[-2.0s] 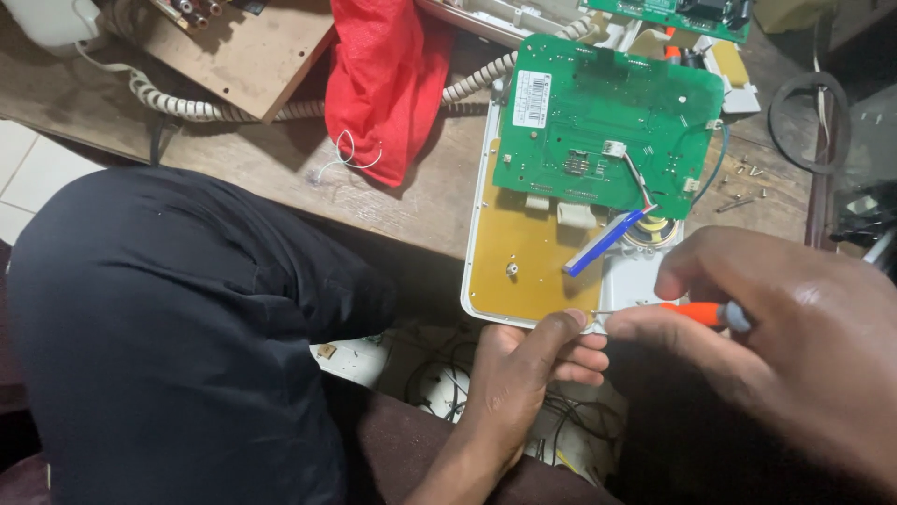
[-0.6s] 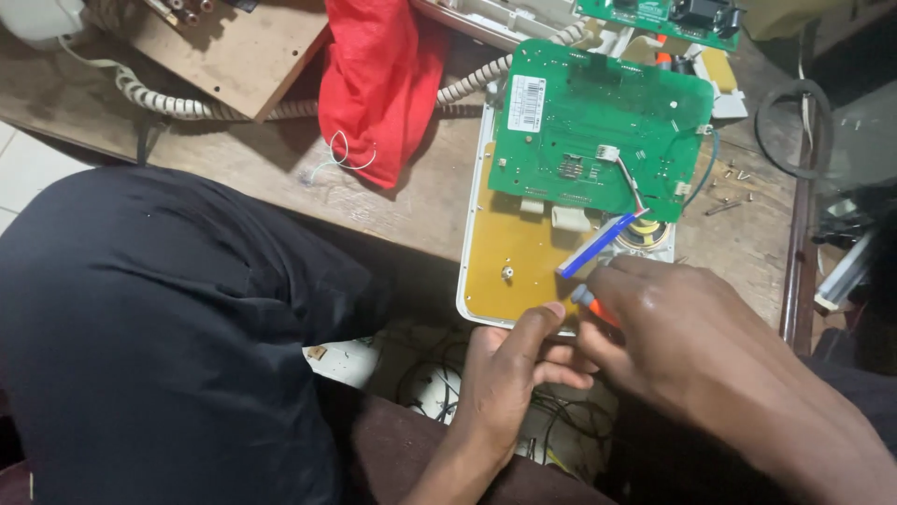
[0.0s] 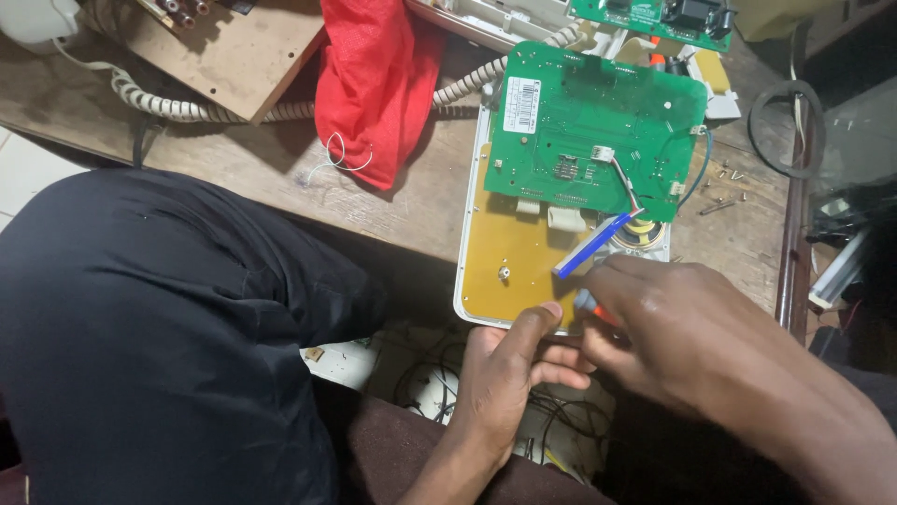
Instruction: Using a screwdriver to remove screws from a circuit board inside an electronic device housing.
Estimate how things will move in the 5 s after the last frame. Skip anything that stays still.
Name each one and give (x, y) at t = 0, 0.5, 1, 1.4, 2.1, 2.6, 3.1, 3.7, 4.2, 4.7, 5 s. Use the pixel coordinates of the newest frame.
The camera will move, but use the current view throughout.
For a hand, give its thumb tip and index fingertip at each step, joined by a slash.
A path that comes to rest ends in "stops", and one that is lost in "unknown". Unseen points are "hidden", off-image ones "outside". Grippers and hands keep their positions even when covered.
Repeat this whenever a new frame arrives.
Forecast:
orange screwdriver with grey cap: (596, 309) (743, 145) (738, 123) (828, 132) (698, 91) (584, 126) (534, 114) (512, 132) (490, 146) (483, 148) (478, 149)
large green circuit board: (594, 130) (594, 130) (599, 126) (648, 165) (643, 282) (626, 302) (625, 304) (619, 311) stops
narrow green connector board: (652, 20) (652, 20) (654, 3) (754, 186) (679, 377) (651, 393) (653, 394) (646, 397) (650, 396) (639, 402) (639, 401)
blue battery pack: (591, 245) (591, 245) (592, 248) (607, 274) hidden hidden hidden hidden hidden hidden hidden
white device housing with yellow board: (551, 240) (574, 209) (574, 209) (574, 209) (574, 209) (559, 203) (552, 209) (549, 212) stops
left hand: (554, 308)/(568, 294) (526, 311)/(494, 339) (499, 179)/(495, 122) (497, 219)/(512, 191) (478, 291)/(503, 291) (470, 264)/(465, 223) (473, 262)/(464, 234) stops
right hand: (590, 334)/(591, 309) (715, 178)/(743, 184) (700, 148)/(699, 152) (793, 165)/(749, 132) (658, 108)/(650, 119) (551, 150)/(559, 138) (505, 133)/(505, 128) (489, 149)/(499, 136) (478, 171)/(530, 171) (456, 160)/(541, 153) (474, 168)/(511, 145)

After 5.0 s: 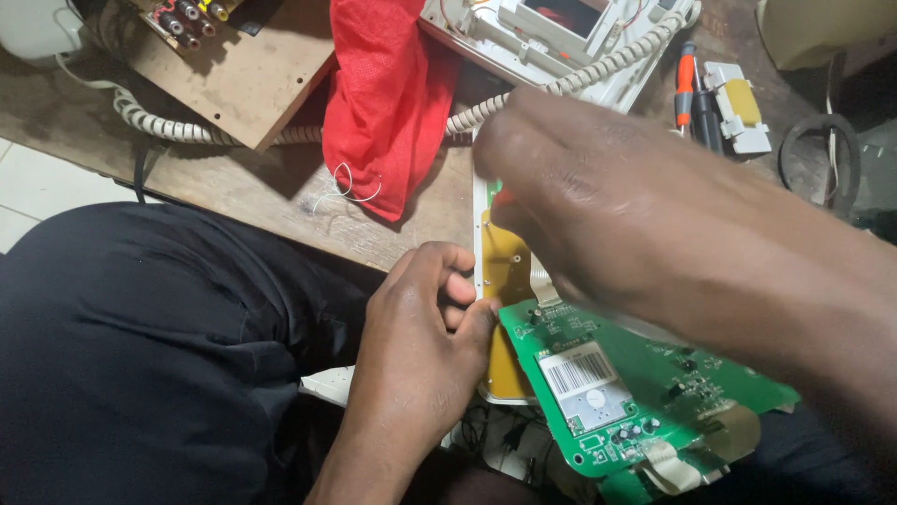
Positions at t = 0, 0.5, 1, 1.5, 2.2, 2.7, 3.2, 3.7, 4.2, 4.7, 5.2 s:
orange screwdriver with grey cap: (500, 198) (515, 188) (526, 190) (530, 211) (523, 152) (523, 155) (543, 154) (517, 195) (523, 196) (534, 141) hidden
right hand: (495, 217)/(536, 196) (486, 215)/(548, 200) (481, 202)/(545, 190) (530, 226)/(541, 212) (490, 169)/(511, 166) (488, 173)/(511, 164) (520, 177)/(522, 155) (546, 223)/(512, 189) (540, 230)/(507, 193) (527, 167)/(500, 92) (491, 217)/(520, 235)

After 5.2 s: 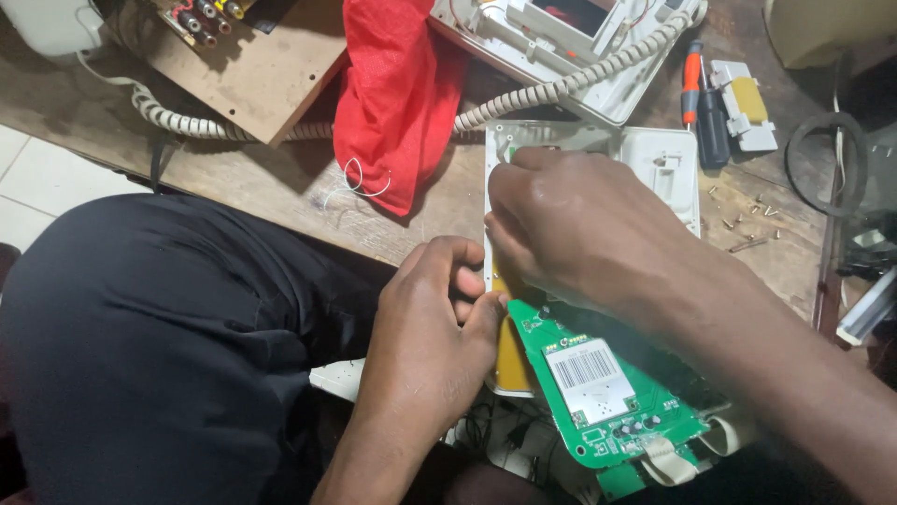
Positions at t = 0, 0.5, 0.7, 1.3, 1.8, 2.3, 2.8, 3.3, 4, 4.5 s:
orange screwdriver with grey cap: hidden hidden hidden (577, 191) (552, 215) (545, 221) (540, 226) (516, 259) (519, 274) (541, 251)
large green circuit board: (645, 365) (655, 361) (658, 361) (654, 361) (651, 362) (650, 362) (647, 363) (642, 370) (631, 379) (636, 367)
right hand: (497, 213)/(526, 231) (743, 213)/(749, 227) (736, 218)/(751, 213) (557, 200)/(562, 202) (533, 227)/(546, 231) (527, 239)/(541, 237) (518, 244)/(577, 246) (517, 295)/(525, 260) (523, 299)/(567, 280) (531, 266)/(579, 262)

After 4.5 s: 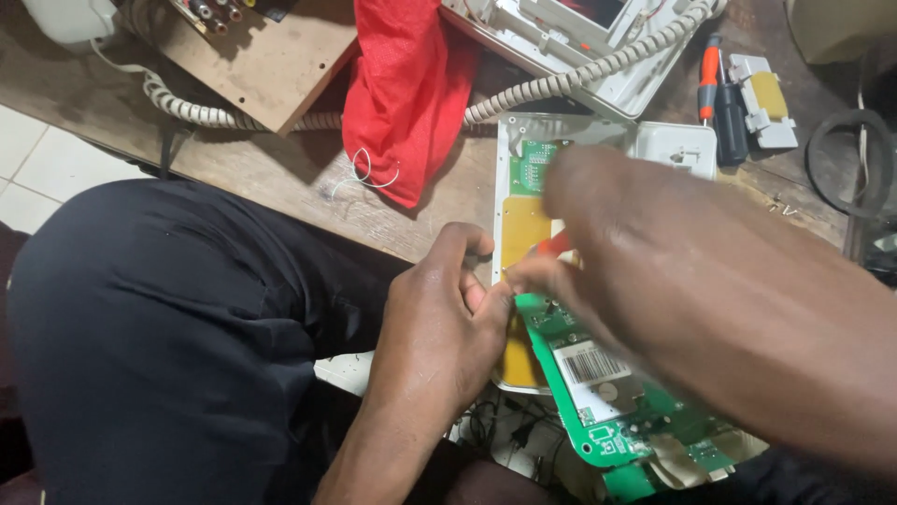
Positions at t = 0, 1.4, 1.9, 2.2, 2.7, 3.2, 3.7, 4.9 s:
orange screwdriver with grey cap: (552, 245) (557, 249) (546, 260) (527, 261) (543, 236) hidden hidden (853, 172)
large green circuit board: (648, 368) (652, 371) (654, 378) (654, 378) (654, 373) (656, 373) (664, 364) (670, 365)
left hand: (512, 284)/(493, 257) (510, 288)/(498, 261) (515, 280)/(494, 265) (514, 281)/(495, 263) (509, 285)/(494, 263) (508, 291)/(496, 259) (483, 312)/(504, 266) (509, 302)/(506, 262)
right hand: (542, 261)/(591, 257) (498, 272)/(588, 238) (509, 280)/(548, 255) (531, 281)/(489, 261) (509, 261)/(528, 235) (534, 229)/(544, 248) (524, 277)/(549, 286) (796, 149)/(806, 138)

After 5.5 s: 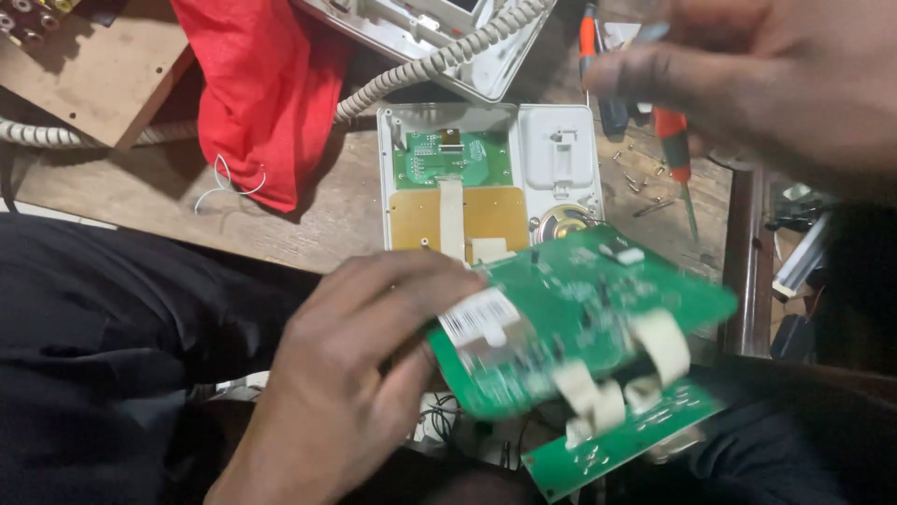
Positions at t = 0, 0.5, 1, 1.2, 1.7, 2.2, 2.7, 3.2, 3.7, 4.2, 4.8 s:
orange screwdriver with grey cap: (671, 129) (654, 171) (636, 213) (588, 234) (586, 238) (567, 251) (563, 256) (559, 262) (541, 283) (564, 247) (570, 228)
large green circuit board: (582, 320) (508, 169) (493, 174) (487, 178) stops
narrow green connector board: (624, 439) (543, 105) (519, 49) (509, 52) stops
blue battery pack: hidden (512, 306) (499, 280) (479, 259) (446, 238) (447, 240) (447, 238) (445, 239) (449, 242) (455, 242) (464, 239)
left hand: (418, 336)/(474, 284) (424, 199)/(428, 192) (503, 302)/(461, 218) (470, 267)/(458, 251) (438, 239)/(429, 231) (439, 240)/(430, 231) (439, 239)/(430, 233) (438, 240)/(429, 234) (450, 251)/(435, 226) (500, 292)/(438, 216) (506, 302)/(436, 213)

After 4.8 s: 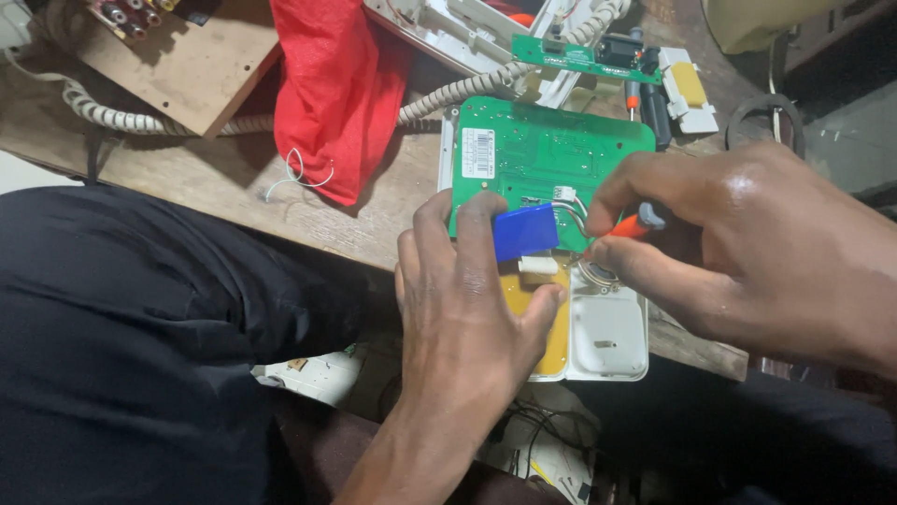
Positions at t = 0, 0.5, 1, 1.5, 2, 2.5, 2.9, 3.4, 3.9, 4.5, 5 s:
orange screwdriver with grey cap: (628, 227) (621, 225) (631, 233) (631, 247) (645, 239) (654, 241) (662, 248) (634, 250) (664, 244) (716, 172) (726, 127)
large green circuit board: (551, 173) (552, 172) (555, 173) (555, 171) (556, 172) (555, 174) (554, 175) (554, 173) (558, 174) (565, 174) (584, 160)
narrow green connector board: (586, 58) (586, 58) (586, 58) (586, 58) (586, 58) (586, 58) (586, 58) (586, 58) (586, 58) (586, 58) (652, 29)
blue battery pack: (521, 231) (521, 231) (523, 231) (525, 229) (524, 229) (524, 230) (522, 232) (523, 230) (525, 231) (525, 234) (539, 237)
left hand: (556, 295)/(500, 205) (554, 293)/(501, 207) (558, 294)/(502, 206) (555, 296)/(504, 207) (557, 297)/(502, 206) (558, 297)/(502, 207) (556, 296)/(503, 207) (559, 296)/(503, 205) (560, 297)/(503, 207) (545, 272)/(507, 202) (496, 250)/(485, 191)
right hand: (596, 251)/(602, 233) (598, 246)/(603, 226) (613, 252)/(630, 237) (620, 260)/(639, 255) (609, 258)/(667, 244) (611, 258)/(658, 248) (610, 254)/(665, 251) (617, 280)/(618, 246) (595, 254)/(641, 253) (644, 191)/(643, 173) (619, 186)/(693, 79)

